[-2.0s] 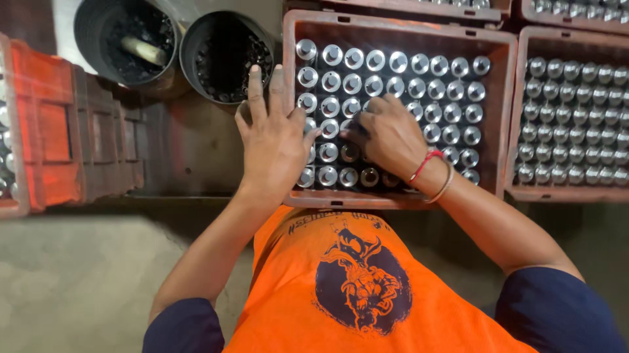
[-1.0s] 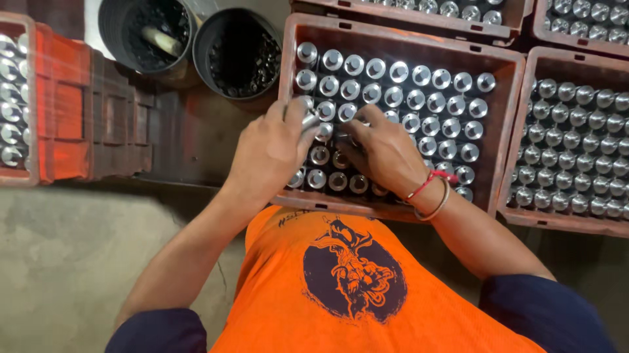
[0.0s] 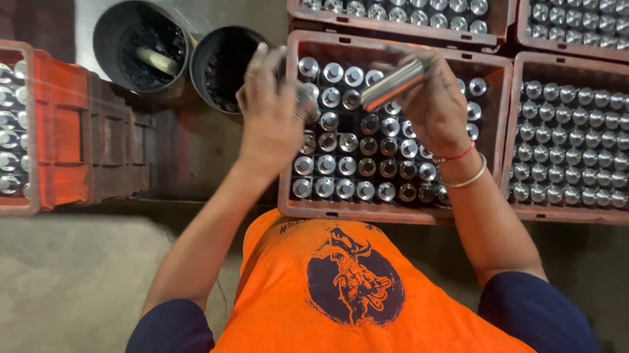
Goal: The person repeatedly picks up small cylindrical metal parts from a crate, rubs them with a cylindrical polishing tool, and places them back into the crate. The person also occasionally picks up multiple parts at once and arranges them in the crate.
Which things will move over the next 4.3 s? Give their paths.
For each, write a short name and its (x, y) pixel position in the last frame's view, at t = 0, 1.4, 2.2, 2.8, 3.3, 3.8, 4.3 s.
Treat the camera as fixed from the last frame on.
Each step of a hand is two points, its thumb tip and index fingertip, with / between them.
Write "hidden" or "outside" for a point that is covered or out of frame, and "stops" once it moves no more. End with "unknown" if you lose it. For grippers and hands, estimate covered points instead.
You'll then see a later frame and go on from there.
shiny metal cylinder: (393, 84) (352, 121) stops
shiny metal cylinder: (352, 99) (379, 72) (353, 98) stops
shiny metal cylinder: hidden hidden (378, 99) (377, 98) (413, 93) (375, 100) (375, 100)
shiny metal cylinder: (330, 97) (330, 97) hidden hidden hidden (326, 68) hidden
left hand: (309, 101)/(297, 80) (312, 93)/(301, 84) (318, 89)/(320, 69) (313, 93)/(312, 89) (335, 103)/(323, 98) (323, 48)/(324, 53) (331, 96)/(334, 89)
right hand: (437, 71)/(408, 70) (407, 54)/(393, 56) (374, 97)/(388, 83) (367, 103)/(381, 97) (417, 55)/(400, 67) (379, 106)/(398, 98) (391, 103)/(403, 96)

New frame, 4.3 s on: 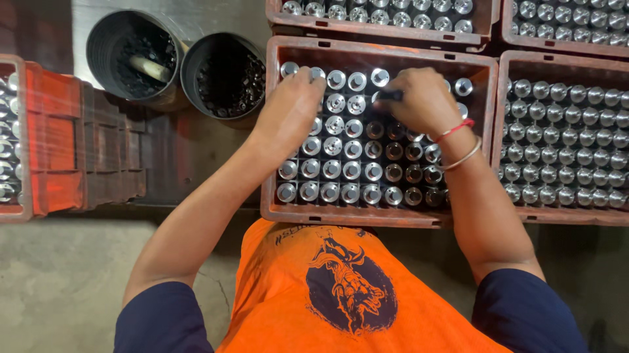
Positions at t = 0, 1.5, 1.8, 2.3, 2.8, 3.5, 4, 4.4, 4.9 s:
shiny metal cylinder: (381, 100) (373, 86) (375, 94) (378, 107) stops
shiny metal cylinder: (289, 71) (289, 71) (289, 71) (280, 63) (270, 54) hidden hidden hidden hidden
shiny metal cylinder: (379, 77) (379, 77) (379, 77) (378, 77) (424, 52) (396, 69) (382, 78) stops
shiny metal cylinder: (357, 81) (357, 81) (357, 81) (357, 81) (357, 81) (358, 80) (424, 45) (364, 82) (358, 80)
shiny metal cylinder: (315, 76) (315, 76) (315, 76) (315, 76) (315, 76) (316, 75) (317, 75) (308, 62) hidden
left hand: (315, 100)/(317, 92) (325, 144)/(324, 123) (307, 134)/(315, 114) (288, 70)/(278, 63) (273, 36)/(279, 38) (324, 81)/(301, 66) (317, 74)/(309, 70) (323, 52)/(307, 41) (317, 84)/(313, 68)
right hand: (378, 105)/(389, 97) (363, 95)/(375, 71) (368, 96)/(387, 82) (372, 82)/(387, 73) (461, 20)/(417, 40) (353, 88)/(367, 79) (444, 32)/(409, 33) (360, 95)/(378, 67) (413, 85)/(429, 76)

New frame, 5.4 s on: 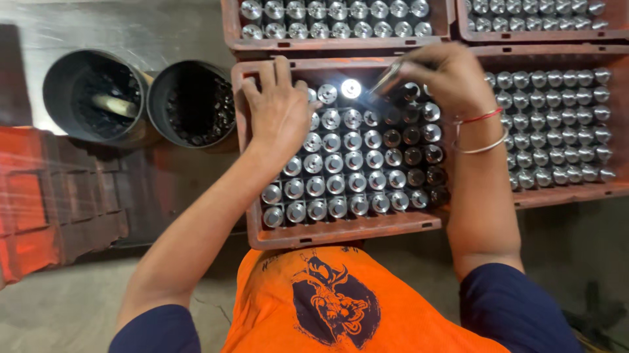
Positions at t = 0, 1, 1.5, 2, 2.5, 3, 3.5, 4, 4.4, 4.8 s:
shiny metal cylinder: hidden (409, 88) (437, 70) (420, 92) (412, 92) stops
shiny metal cylinder: hidden hidden hidden hidden (429, 88) (479, 61) (437, 88) stops
shiny metal cylinder: hidden hidden (383, 94) (390, 65) (389, 79) (388, 92) hidden hidden hidden hidden
shiny metal cylinder: hidden hidden hidden hidden hidden (390, 116) (401, 82) (396, 101) (393, 114) (393, 114)
shiny metal cylinder: hidden hidden hidden hidden hidden (427, 113) (428, 113) (429, 114) (429, 112) (513, 74)
shiny metal cylinder: hidden hidden hidden hidden hidden hidden hidden hidden (367, 117) (370, 105)
left hand: (318, 105)/(298, 92) (309, 100)/(306, 86) (367, 89)/(384, 84) (388, 42)/(381, 46) (387, 93)/(398, 73) (388, 128)/(390, 106) (387, 40)/(386, 32) (397, 131)/(394, 110) (359, 123)/(371, 108) (374, 91)/(370, 81)
right hand: (398, 70)/(398, 63) (408, 87)/(428, 73) (453, 52)/(450, 48) (411, 105)/(420, 78) (426, 92)/(436, 79) (502, 50)/(495, 45) (428, 98)/(442, 72) (430, 124)/(437, 100) (423, 123)/(431, 103) (523, 62)/(499, 65)

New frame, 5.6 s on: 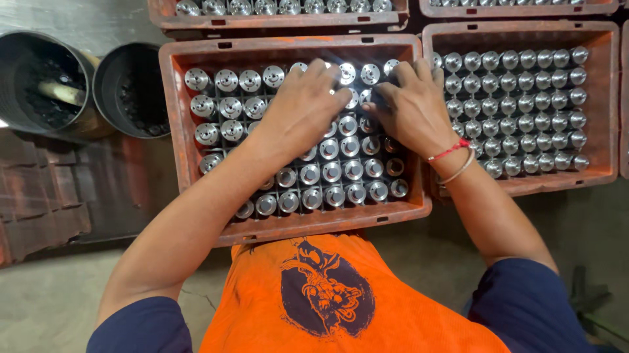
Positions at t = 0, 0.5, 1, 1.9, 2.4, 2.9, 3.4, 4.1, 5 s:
shiny metal cylinder: (418, 80) (392, 95) stops
shiny metal cylinder: (369, 98) (435, 66) (376, 100) (371, 97) (371, 97) (371, 97) hidden hidden hidden
shiny metal cylinder: hidden (391, 120) (399, 114) (416, 99) (381, 124) hidden hidden hidden hidden
shiny metal cylinder: hidden hidden hidden (307, 127) (307, 111) hidden hidden hidden hidden
shiny metal cylinder: hidden hidden hidden hidden hidden hidden (285, 129) (275, 104) hidden
left hand: (329, 108)/(340, 100) (333, 125)/(333, 110) (343, 125)/(332, 99) (307, 132)/(306, 121) (320, 122)/(297, 88) (302, 119)/(310, 96) (284, 132)/(291, 112) (289, 109)/(272, 103) (292, 160)/(283, 141)
right hand: (369, 111)/(383, 98) (488, 42)/(450, 45) (367, 111)/(372, 90) (457, 68)/(422, 75) (366, 127)/(372, 113) (361, 140)/(364, 121) (349, 131)/(364, 112) (350, 119)/(356, 92) (338, 144)/(342, 126)

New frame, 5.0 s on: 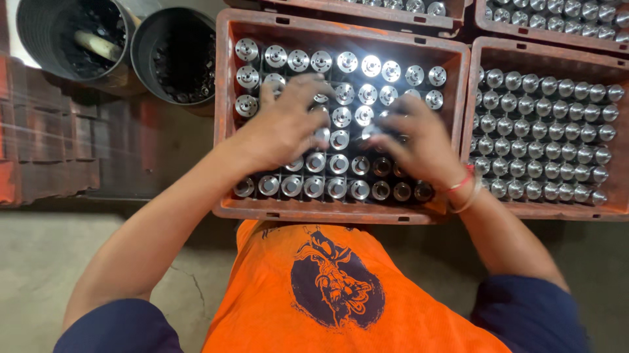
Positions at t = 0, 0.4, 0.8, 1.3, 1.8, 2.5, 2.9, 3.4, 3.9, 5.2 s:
shiny metal cylinder: hidden hidden hidden hidden hidden hidden (411, 149) (401, 144) (396, 151) hidden
left hand: (325, 148)/(319, 128) (331, 139)/(319, 121) (331, 134)/(330, 131) (273, 124)/(255, 107) (281, 137)/(272, 129) (282, 155)/(280, 133) (277, 149)/(285, 132) (263, 163)/(273, 156) (266, 171)/(270, 159) (297, 170)/(301, 154)
right hand: (372, 140)/(378, 123) (395, 122)/(380, 111) (369, 140)/(378, 117) (336, 129)/(357, 118) (346, 137)/(358, 125) (339, 156)/(344, 141) (401, 147)/(412, 137) (399, 144)/(406, 132) (381, 156)/(399, 139) (413, 137)/(426, 125)

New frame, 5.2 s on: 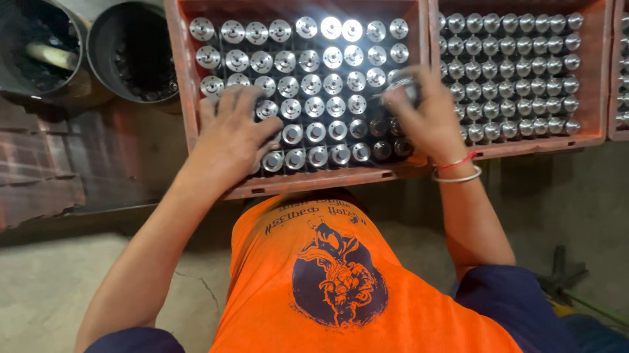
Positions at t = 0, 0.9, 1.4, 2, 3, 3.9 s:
shiny metal cylinder: hidden (403, 99) (423, 87) hidden hidden hidden
left hand: (276, 146)/(276, 128) (279, 124)/(260, 109) (282, 153)/(284, 133) (301, 142)/(290, 127) (302, 141)/(308, 126) (324, 148)/(313, 125)
right hand: (387, 92)/(398, 77) (406, 102)/(411, 91) (405, 94)/(422, 71) (398, 84)/(412, 73) (401, 88)/(411, 69) (382, 135)/(389, 124)

